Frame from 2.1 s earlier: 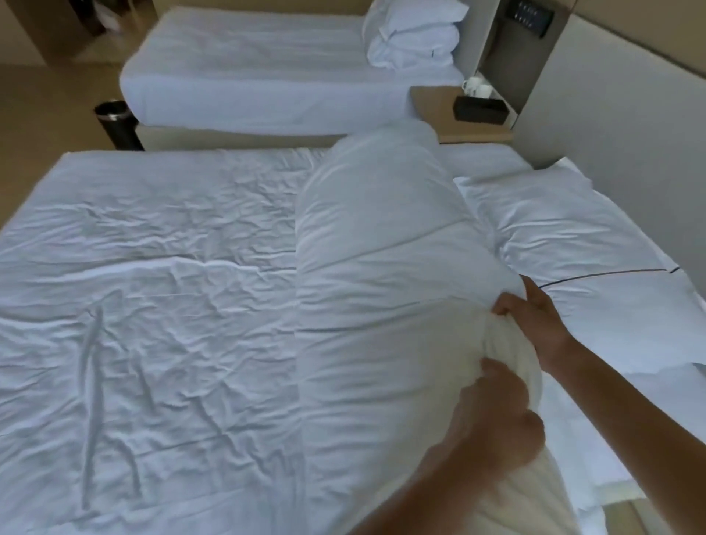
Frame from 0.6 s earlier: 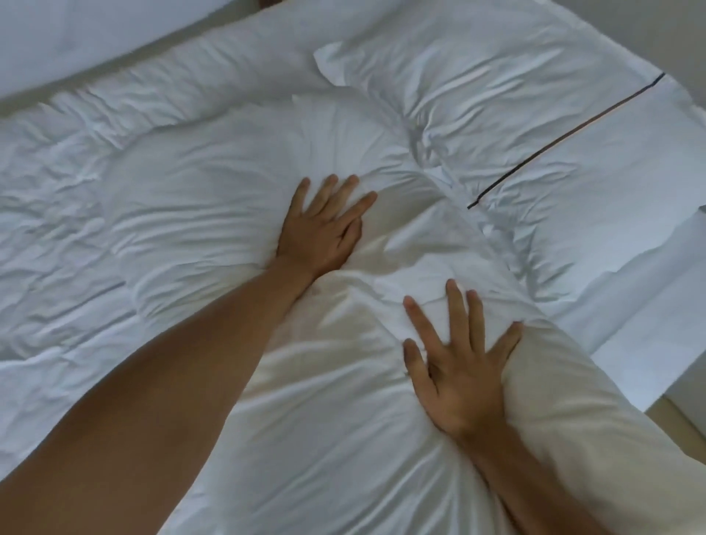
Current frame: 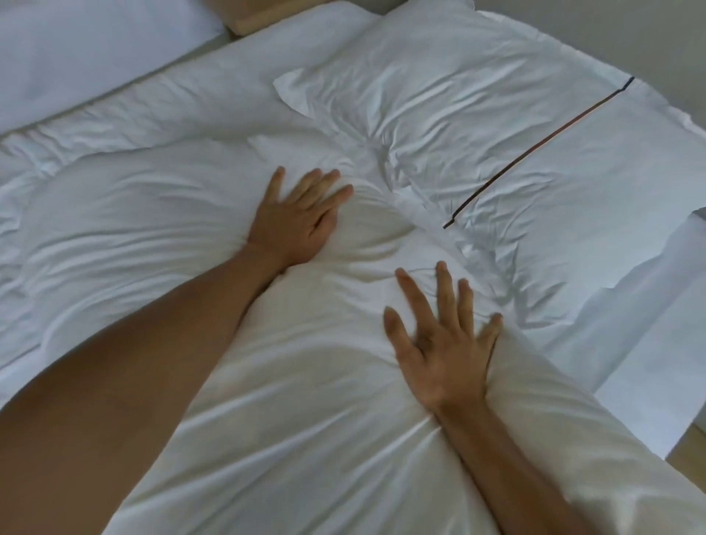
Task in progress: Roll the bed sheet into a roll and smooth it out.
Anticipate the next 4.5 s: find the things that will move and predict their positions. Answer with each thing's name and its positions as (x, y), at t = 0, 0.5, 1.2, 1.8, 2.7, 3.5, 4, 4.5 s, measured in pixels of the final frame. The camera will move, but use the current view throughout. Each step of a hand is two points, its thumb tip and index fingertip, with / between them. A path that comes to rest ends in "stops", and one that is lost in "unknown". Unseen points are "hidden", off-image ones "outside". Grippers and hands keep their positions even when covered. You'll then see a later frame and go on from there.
rolled white duvet: (320, 353) (308, 466) outside outside (325, 494) (285, 489) (284, 122) (359, 195)
left hand: (331, 213)/(343, 191) (166, 264)/(173, 215) outside/(238, 504) outside outside/(120, 521) outside outside (258, 223)/(205, 214)
right hand: (388, 314)/(402, 272) outside/(211, 420) outside outside (450, 312)/(471, 288) (427, 368)/(428, 312) (418, 16)/(425, 30) (456, 135)/(441, 167)

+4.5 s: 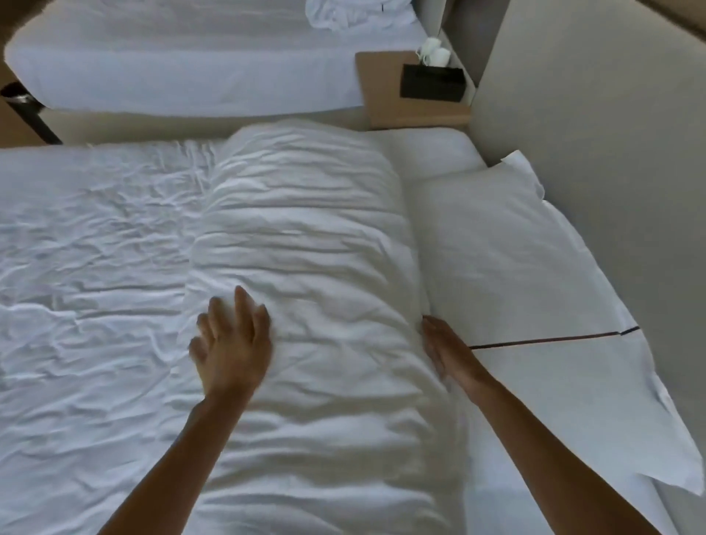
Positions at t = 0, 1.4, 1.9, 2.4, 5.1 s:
rolled white duvet: (320, 331) (264, 271) (264, 271) hidden hidden
white pillow with brown stripe: (535, 325) (668, 168) outside (319, 319) hidden

